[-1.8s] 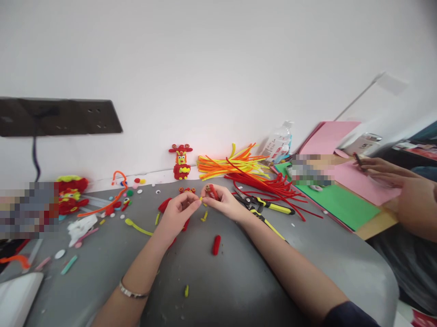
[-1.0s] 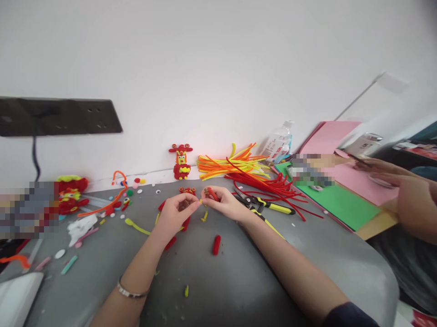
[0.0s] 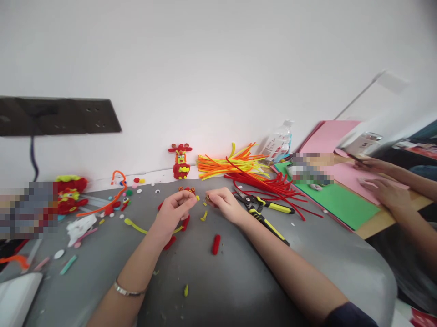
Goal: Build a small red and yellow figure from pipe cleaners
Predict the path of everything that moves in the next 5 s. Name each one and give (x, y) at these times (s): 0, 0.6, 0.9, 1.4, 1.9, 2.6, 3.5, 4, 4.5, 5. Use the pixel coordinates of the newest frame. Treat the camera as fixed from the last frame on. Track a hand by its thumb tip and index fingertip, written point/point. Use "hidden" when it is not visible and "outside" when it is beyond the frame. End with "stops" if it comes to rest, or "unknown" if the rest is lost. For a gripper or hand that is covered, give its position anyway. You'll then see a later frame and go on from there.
red lighter: (210, 200) (211, 199) (211, 200) (211, 199) (213, 199) (210, 202) (209, 203) (209, 203) (222, 175) (211, 189)
short yellow pipe cleaner piece: (198, 198) (199, 199) (199, 200) (200, 200) (200, 200) (203, 203) (201, 201) (200, 200) (199, 204) (199, 215)
left hand: (198, 196)/(195, 201) (200, 198)/(196, 203) (200, 198)/(197, 203) (200, 198)/(196, 203) (200, 199)/(196, 203) (201, 201)/(198, 206) (201, 200)/(198, 204) (200, 198)/(196, 203) (196, 205)/(195, 210) (197, 213)/(196, 220)
right hand: (207, 193)/(218, 207) (208, 192)/(218, 206) (208, 193)/(219, 206) (209, 190)/(217, 207) (210, 190)/(220, 206) (207, 193)/(217, 208) (206, 194)/(217, 209) (205, 195)/(217, 210) (219, 179)/(222, 181) (209, 190)/(211, 185)

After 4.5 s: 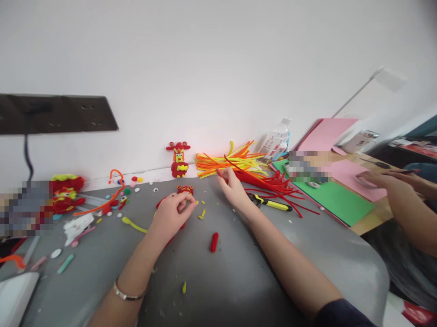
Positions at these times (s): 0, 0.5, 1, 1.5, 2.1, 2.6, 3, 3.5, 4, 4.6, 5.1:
red lighter: (219, 174) (209, 187) (207, 187) (207, 187) (207, 187) (207, 187) (208, 187) (207, 183) (209, 186) (207, 192) (207, 194)
short yellow pipe cleaner piece: (197, 203) (197, 213) (193, 212) stops
short yellow pipe cleaner piece: (200, 217) (200, 217) (200, 217) (201, 217) (199, 197) (197, 201) (195, 195) (192, 192) (192, 192) (194, 192) (195, 195)
left hand: (194, 203)/(193, 208) (195, 211)/(194, 218) (188, 204)/(191, 208) (188, 200)/(191, 203) (192, 199)/(195, 201) (195, 201)/(196, 204) (193, 195)/(192, 199) (191, 193)/(190, 198) (190, 194)/(189, 199) (191, 195)/(191, 199) (193, 197)/(193, 200)
right hand: (217, 178)/(220, 179) (207, 188)/(209, 183) (202, 196)/(205, 197) (202, 214)/(202, 213) (201, 197)/(201, 197) (199, 200)/(199, 195) (211, 191)/(212, 188) (208, 178)/(207, 189) (207, 180)/(208, 187) (204, 183)/(215, 199) (204, 187)/(215, 200)

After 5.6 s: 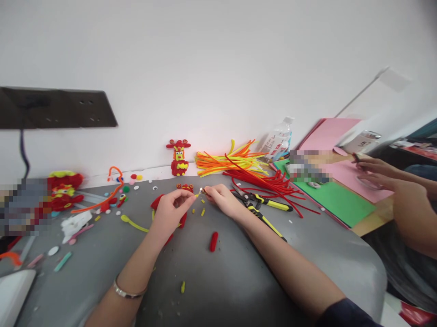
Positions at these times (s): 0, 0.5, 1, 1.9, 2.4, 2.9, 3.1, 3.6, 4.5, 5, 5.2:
red lighter: (206, 193) (206, 193) (209, 185) (213, 182) (210, 185) (213, 187) (214, 188) (213, 188) (212, 186) (210, 188) (210, 188)
right hand: (203, 187)/(215, 199) (203, 188)/(215, 200) (208, 178)/(218, 193) (213, 173)/(216, 193) (197, 196)/(201, 196) (196, 195)/(199, 196) (197, 195)/(199, 197) (197, 193)/(199, 197) (198, 192)/(203, 196) (197, 195)/(202, 198) (197, 195)/(201, 199)

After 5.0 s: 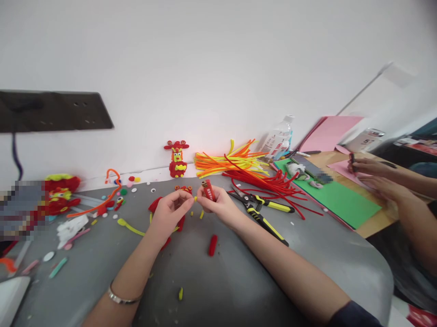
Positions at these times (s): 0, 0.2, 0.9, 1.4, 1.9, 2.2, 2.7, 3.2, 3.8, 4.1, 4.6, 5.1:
left hand: (193, 198)/(192, 204) (193, 199)/(191, 204) (193, 199)/(191, 204) (190, 196)/(188, 202) (190, 195)/(189, 202) (193, 197)/(191, 204) (192, 196)/(190, 202) (191, 195)/(190, 202) (192, 196)/(191, 203) (192, 197)/(191, 203) (192, 197)/(192, 203) (193, 197)/(196, 194)
right hand: (195, 198)/(200, 201) (195, 198)/(199, 202) (195, 198)/(198, 200) (203, 185)/(210, 203) (201, 193)/(213, 206) (201, 193)/(213, 205) (204, 189)/(215, 202) (204, 184)/(211, 199) (194, 197)/(200, 201) stops

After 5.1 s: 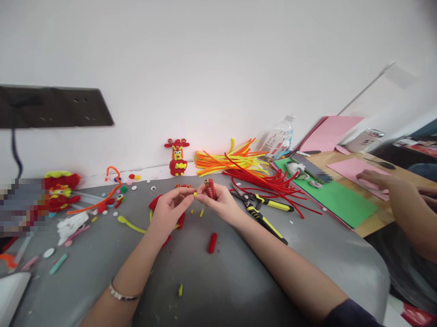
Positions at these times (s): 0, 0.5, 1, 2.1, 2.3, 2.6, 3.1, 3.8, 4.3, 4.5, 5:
red lighter: (210, 189) (210, 188) (210, 189) (208, 190) (207, 190) (205, 187) (204, 197) (204, 197) (202, 198) (202, 198) (210, 186)
left hand: (194, 195)/(196, 192) (195, 196)/(195, 195) (195, 196)/(194, 196) (193, 195)/(193, 200) (193, 197)/(192, 200) (191, 194)/(190, 199) stops
right hand: (194, 197)/(200, 199) (194, 195)/(200, 198) (194, 195)/(200, 198) (195, 196)/(199, 200) (194, 198)/(199, 201) (205, 186)/(206, 203) (201, 190)/(213, 203) (201, 192)/(213, 202) (199, 194)/(212, 204) (199, 195)/(213, 205) (198, 189)/(207, 197)

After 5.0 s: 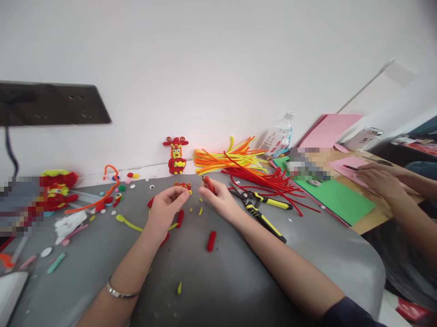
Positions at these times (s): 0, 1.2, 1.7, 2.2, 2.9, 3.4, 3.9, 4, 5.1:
red lighter: (208, 184) (210, 186) (210, 186) (210, 187) (209, 187) (201, 192) (203, 193) (202, 194) (200, 196)
right hand: (196, 188)/(206, 196) (193, 192)/(196, 194) (193, 193)/(194, 196) (192, 194)/(195, 198) (192, 194)/(192, 194) (199, 185)/(211, 202) stops

